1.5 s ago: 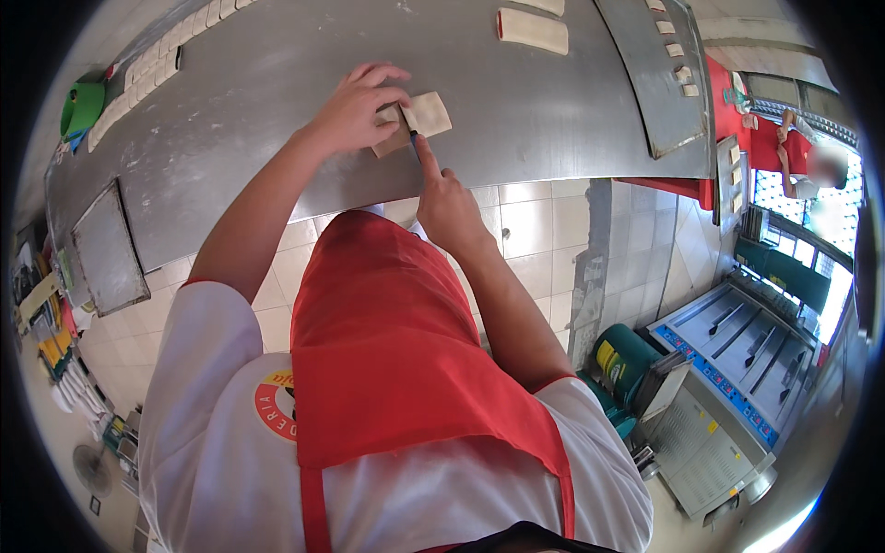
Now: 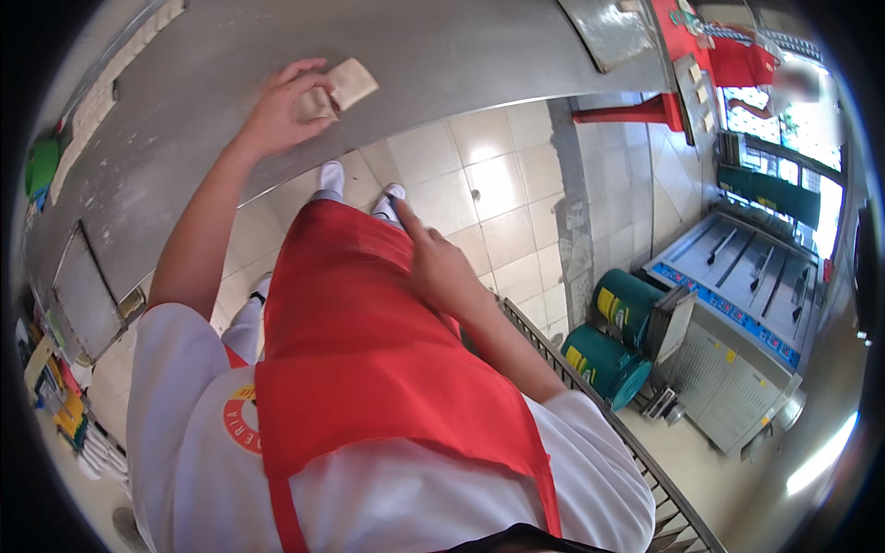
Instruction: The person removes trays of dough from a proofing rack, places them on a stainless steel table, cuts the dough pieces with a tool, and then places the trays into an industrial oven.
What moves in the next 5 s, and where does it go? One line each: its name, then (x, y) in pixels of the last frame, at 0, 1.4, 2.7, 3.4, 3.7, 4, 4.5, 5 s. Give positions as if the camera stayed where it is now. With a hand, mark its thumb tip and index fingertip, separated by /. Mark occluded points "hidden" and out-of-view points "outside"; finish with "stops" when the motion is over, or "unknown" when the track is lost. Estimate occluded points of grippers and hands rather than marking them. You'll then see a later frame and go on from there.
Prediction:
blue-handled knife: (393, 200) (317, 136) (341, 173) (384, 102) (389, 87) (372, 82) (374, 86) (388, 109)
small filled dough piece: hidden (306, 131) (276, 122) (257, 117) stops
small filled dough piece: (317, 104) (320, 122) stops
small filled dough piece: (351, 82) (351, 82) (351, 82) (360, 85) (369, 85) (369, 81) stops
left hand: (319, 115)/(322, 84) (300, 116)/(306, 111) (262, 118)/(266, 98) (352, 102)/(336, 64) (371, 97)/(351, 61) (350, 83)/(341, 71) (348, 76)/(349, 66) (350, 80)/(355, 73)
right hand: (412, 250)/(402, 193) (353, 193)/(341, 138) (379, 226)/(360, 176) (415, 154)/(412, 105) (418, 146)/(413, 98) (414, 138)/(392, 86) (412, 139)/(389, 89) (424, 169)/(406, 115)

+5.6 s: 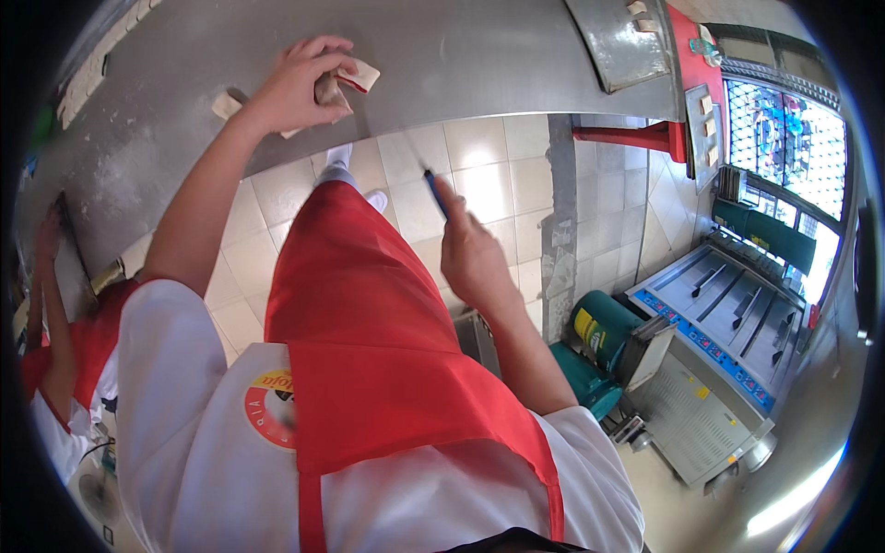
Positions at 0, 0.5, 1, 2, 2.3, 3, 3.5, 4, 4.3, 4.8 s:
blue-handled knife: (430, 178) outside stops
metal baking tray: (621, 39) (621, 39) (621, 39) (621, 39) (621, 39) (601, 16) (612, 36) stops
small filled dough piece: (225, 105) (225, 105) (225, 105) (225, 105) (225, 105) (225, 105) (225, 105) (239, 104) (248, 101) (537, 33)
small filled dough piece: (289, 131) (289, 131) (289, 131) (289, 131) (289, 131) (289, 131) (289, 131) (291, 132) (371, 82) (599, 31)
small filled dough piece: (330, 94) (332, 110) (347, 134) outside outside (573, 28) stops
small filled dough piece: (359, 75) (352, 81) (510, 23) (677, 20) stops
left hand: (336, 102)/(345, 69) (346, 131)/(321, 72) (364, 123)/(350, 109) outside outside outside (496, 61)/(482, 50) (245, 104)/(232, 124) (259, 106)/(238, 99) (526, 33)/(506, 18)
right hand: (449, 224)/(444, 170) (372, 69)/(365, 50) (513, 21)/(514, 8) outside outside (652, 99)/(655, 102) (586, 25)/(572, 17) (294, 131)/(292, 106) (376, 90)/(370, 63) (596, 37)/(590, 18)

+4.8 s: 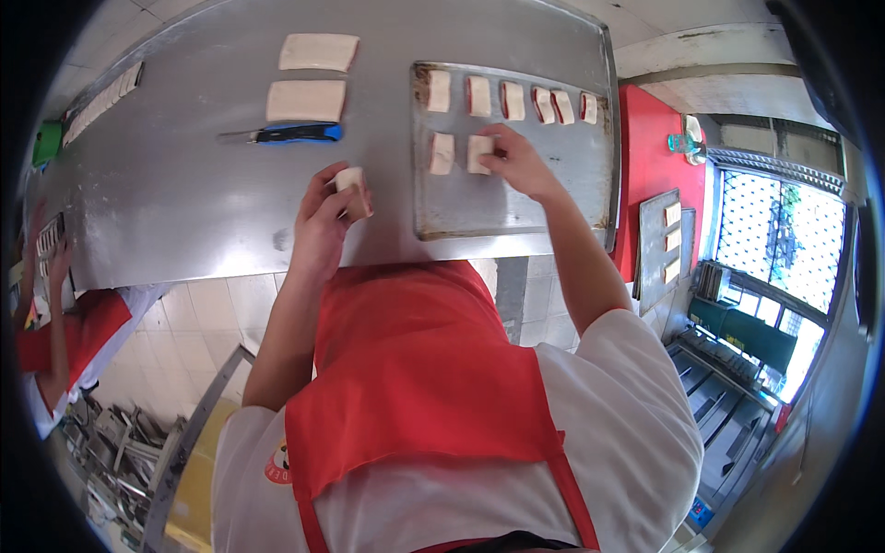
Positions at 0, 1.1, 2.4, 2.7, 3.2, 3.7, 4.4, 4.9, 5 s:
small filled dough piece: (353, 192) (522, 153) stops
left hand: (347, 191)/(347, 164) (412, 272)/(374, 269) (467, 396)/(463, 398) (473, 389)/(470, 390) (477, 387)/(474, 388) (489, 388)/(488, 390) (451, 389)/(446, 389) stops
right hand: (486, 157)/(484, 132) (408, 217)/(389, 205) (469, 338)/(459, 333) (466, 335)/(457, 329) (468, 330)/(457, 327) (476, 328)/(465, 325) (464, 343)/(450, 338) (447, 349)/(430, 346) (447, 351)/(429, 348)

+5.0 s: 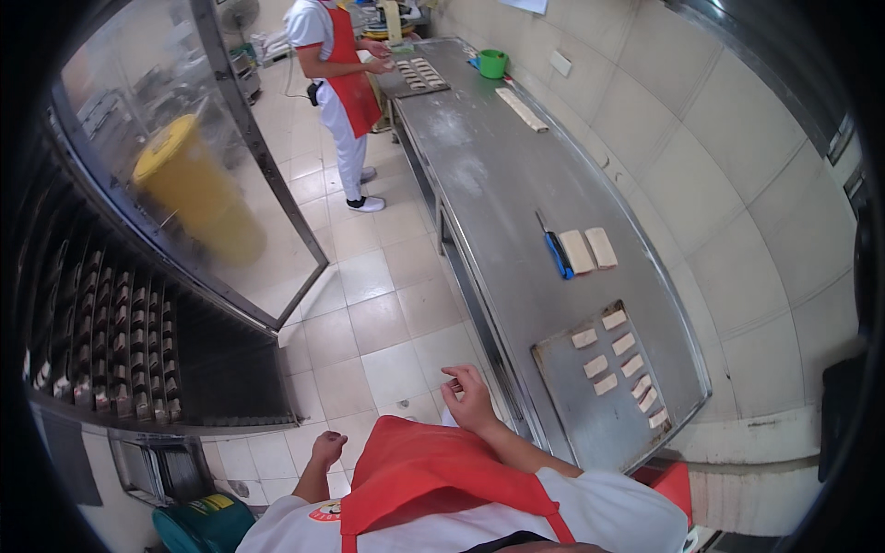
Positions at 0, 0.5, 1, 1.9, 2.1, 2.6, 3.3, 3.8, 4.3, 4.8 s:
blue-handled knife: (555, 247) (555, 247) (555, 247) (555, 247) (555, 247) (555, 247) (555, 247) (521, 270) (527, 320) (523, 242)
filled dough strip: (577, 252) (577, 252) (577, 252) (577, 252) (577, 252) (577, 252) (577, 252) (576, 248) (551, 248) (534, 242)
left hand: (346, 438)/(340, 438) (349, 437)/(343, 437) (356, 438)/(349, 439) (279, 344)/(284, 345) (386, 325)/(395, 319) (320, 342)/(312, 346) (480, 205)/(477, 210) (565, 236)/(580, 229) (529, 247)/(550, 234) (520, 228)/(524, 222)
right hand: (446, 387)/(445, 372) (443, 381)/(441, 366) (445, 371)/(443, 355) (393, 300)/(394, 285) (489, 276)/(501, 263) (498, 266)/(517, 250) (526, 253)/(536, 243) (510, 286)/(527, 290) (506, 326)/(514, 326) (507, 257)/(532, 248)

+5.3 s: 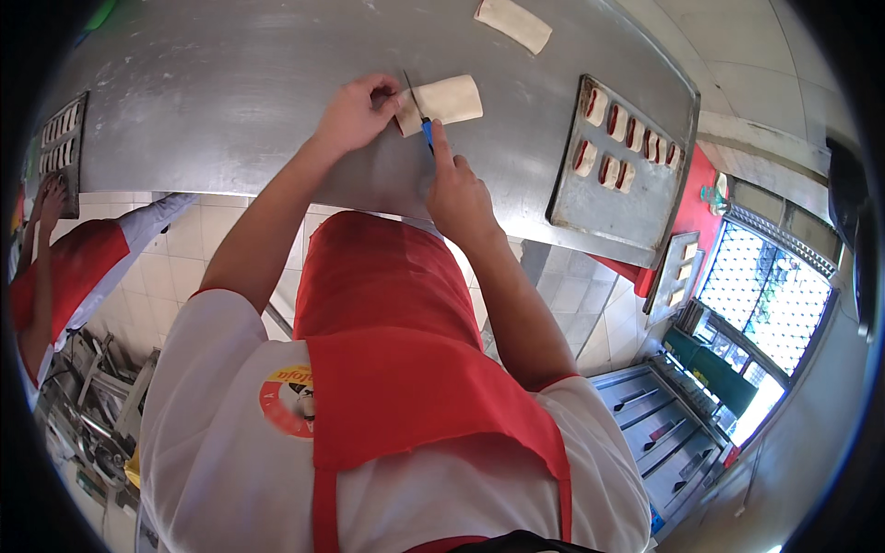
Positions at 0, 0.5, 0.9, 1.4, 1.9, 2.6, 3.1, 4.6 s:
blue-handled knife: (426, 126) (427, 123) (446, 119) (441, 118) (448, 118) (468, 117) (444, 118) (487, 176)
left hand: (398, 100)/(394, 84) (405, 102)/(422, 83) (382, 83)/(399, 40) (408, 85)/(431, 52) (396, 70)/(412, 34) (402, 96)/(406, 72) (394, 75)/(403, 47) (380, 83)/(375, 60)
right hand: (443, 185)/(446, 126) (443, 183)/(446, 123) (462, 177)/(463, 120) (456, 180)/(458, 120) (460, 177)/(465, 122) (479, 173)/(483, 120) (458, 179)/(458, 119) (500, 224)/(504, 174)

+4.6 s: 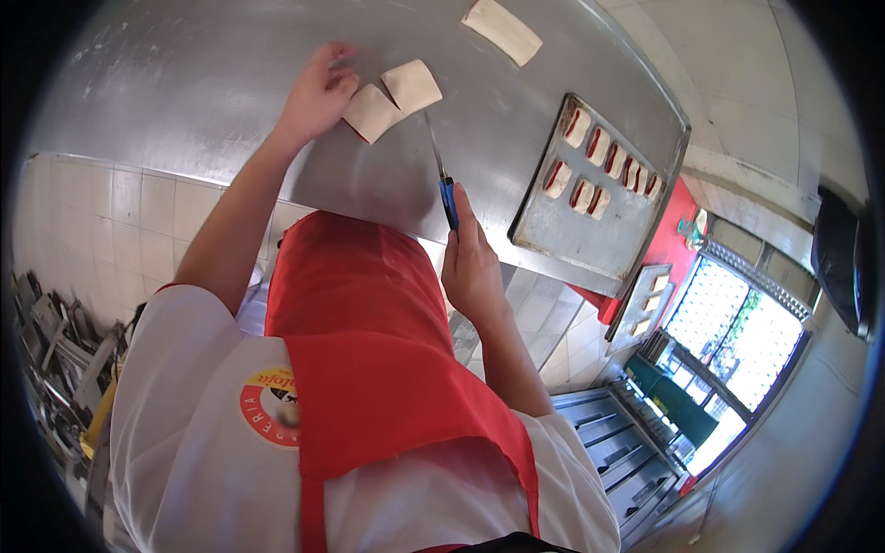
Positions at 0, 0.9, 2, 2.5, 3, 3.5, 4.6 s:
blue-handled knife: (447, 187) (377, 121) (484, 218) (490, 173) (448, 124) (415, 97) (499, 111)
small filled dough piece: hidden (365, 126) (361, 128) (354, 136) (347, 144) stops
left hand: (353, 79)/(352, 55) (351, 107)/(360, 98) (356, 146)/(360, 103) (379, 139)/(342, 82) (394, 99)/(378, 49) (392, 80)/(406, 55) (374, 95)/(393, 75)
right hand: (454, 238)/(464, 186) (412, 175)/(393, 119) (505, 259)/(499, 212) (505, 217)/(507, 170) (467, 178)/(467, 122) (439, 155)/(431, 98) (396, 90)/(406, 48)

